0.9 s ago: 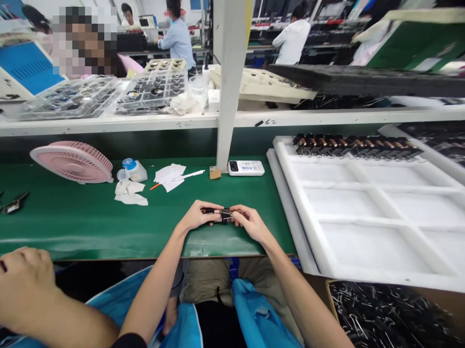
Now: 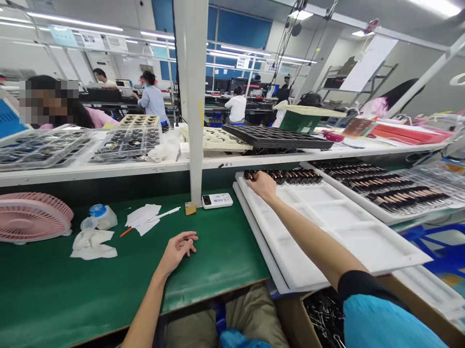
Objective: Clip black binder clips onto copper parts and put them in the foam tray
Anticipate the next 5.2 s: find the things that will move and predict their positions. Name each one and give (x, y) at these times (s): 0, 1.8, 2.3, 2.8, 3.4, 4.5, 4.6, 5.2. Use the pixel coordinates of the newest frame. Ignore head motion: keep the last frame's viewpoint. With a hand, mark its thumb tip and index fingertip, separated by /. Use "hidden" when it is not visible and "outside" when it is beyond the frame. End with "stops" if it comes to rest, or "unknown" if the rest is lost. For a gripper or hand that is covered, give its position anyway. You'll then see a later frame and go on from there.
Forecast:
white phone: (217, 200) (217, 201) (221, 209) (221, 219) stops
square copper part: hidden hidden (170, 251) (170, 251) (168, 252) (196, 255) (198, 258) (191, 256)
black binder clip: hidden hidden hidden hidden hidden (324, 345) (250, 304) (210, 250)
right hand: (251, 181)/(255, 180) (205, 210)/(211, 194) (209, 219)/(211, 202) (216, 231)/(210, 215) (347, 346)/outside (314, 332)/(297, 347) (259, 306)/(244, 312) (215, 251)/(212, 256)

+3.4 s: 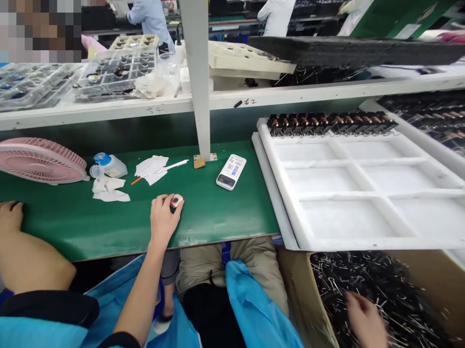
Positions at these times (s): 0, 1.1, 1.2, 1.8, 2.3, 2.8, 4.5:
square copper part: (176, 201) (200, 207) (203, 210) (196, 207) (200, 212) (198, 213) (195, 210)
black binder clip: hidden (326, 297) (251, 256) (215, 204) (209, 215) (207, 216) (194, 220)
left hand: (181, 201)/(176, 195) (204, 211)/(200, 203) (207, 213)/(205, 205) (196, 207)/(194, 200) (201, 211)/(200, 204) stops
right hand: (344, 290)/(345, 295) (318, 287)/(294, 290) (261, 260)/(244, 260) (219, 206)/(217, 209) (215, 213)/(212, 219) (219, 228)/(212, 217) unknown

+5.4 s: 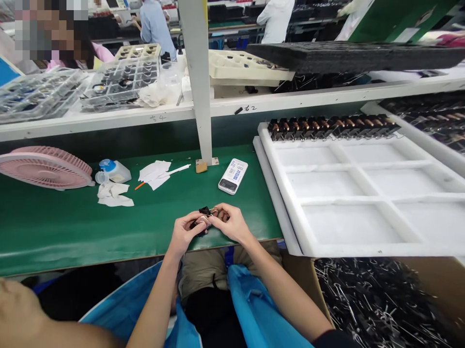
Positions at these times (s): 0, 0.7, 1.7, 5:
square copper part: (203, 219) (206, 220) (302, 214) hidden
black binder clip: (198, 227) (196, 225) (284, 204) hidden
black binder clip: (206, 211) (217, 216) (318, 224) hidden
left hand: (206, 223)/(206, 219) (209, 223)/(208, 213) (190, 210)/(196, 206) (203, 218)/(202, 210)
right hand: (209, 217)/(212, 214) (225, 210)/(224, 217) (323, 214)/(307, 209) unknown

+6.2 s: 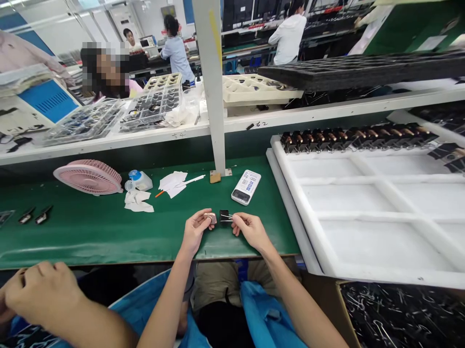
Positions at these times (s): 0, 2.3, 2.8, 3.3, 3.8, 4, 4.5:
square copper part: (211, 218) (213, 225) (217, 232) (222, 237) (249, 239) (398, 177) (461, 152)
black binder clip: (225, 218) (204, 231) (208, 236) (211, 238) (237, 237) (379, 167) (452, 149)
black binder clip: hidden hidden (235, 230) (231, 235) (262, 241) (419, 189) outside
left hand: (212, 218)/(211, 210) (216, 228)/(212, 219) (218, 233)/(218, 225) (224, 237)/(227, 229) (199, 216)/(206, 211) (205, 216)/(208, 212) (209, 219)/(209, 214)
right hand: (232, 214)/(230, 223) (48, 272)/(40, 282) (241, 224)/(235, 227) (237, 231)/(228, 230) (278, 240)/(266, 228) (430, 200)/(414, 191) (460, 160)/(462, 159)

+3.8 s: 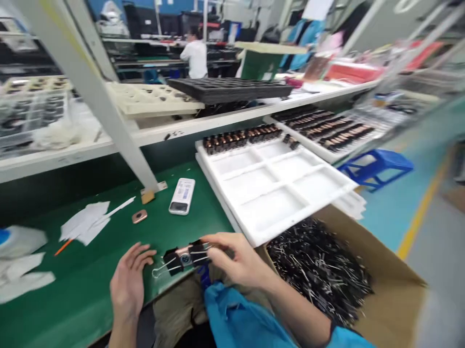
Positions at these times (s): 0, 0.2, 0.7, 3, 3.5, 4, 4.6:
square copper part: (185, 257) (269, 165) (293, 141) hidden hidden hidden hidden
black binder clip: (173, 262) (260, 160) (290, 140) hidden hidden hidden hidden
black binder clip: (198, 252) (279, 170) (297, 145) hidden hidden hidden hidden
square copper part: (139, 216) (139, 216) (139, 216) (157, 251) (156, 252) (156, 254) (162, 254)
black binder clip: hidden hidden hidden hidden (187, 229) (181, 247) (176, 249)
left hand: (131, 255)/(142, 243) (140, 250)/(146, 243) (146, 251)/(148, 244) (161, 250)/(164, 242) (162, 252)/(166, 244) (157, 250)/(158, 241) (167, 252)/(166, 245)
right hand: (210, 244)/(200, 237) (283, 176)/(278, 171) (294, 146)/(295, 145) unknown

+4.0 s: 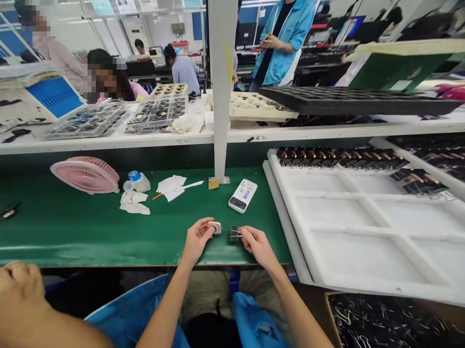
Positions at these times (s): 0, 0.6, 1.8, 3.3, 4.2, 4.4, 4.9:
square copper part: (214, 228) (219, 231) (208, 222) (223, 234) (220, 243) (221, 244) (250, 247)
black binder clip: (234, 234) (228, 233) (212, 230) (211, 237) (210, 244) (210, 245) (233, 245)
black binder clip: hidden hidden hidden hidden (231, 244) (231, 245) (258, 252)
left hand: (215, 225)/(214, 219) (221, 232)/(219, 226) (208, 221)/(204, 212) (222, 237)/(219, 229) (223, 243)/(226, 237) (225, 244)/(227, 239) (201, 221)/(208, 218)
right hand: (240, 226)/(237, 235) (236, 231)/(227, 231) outside/(293, 336) unknown

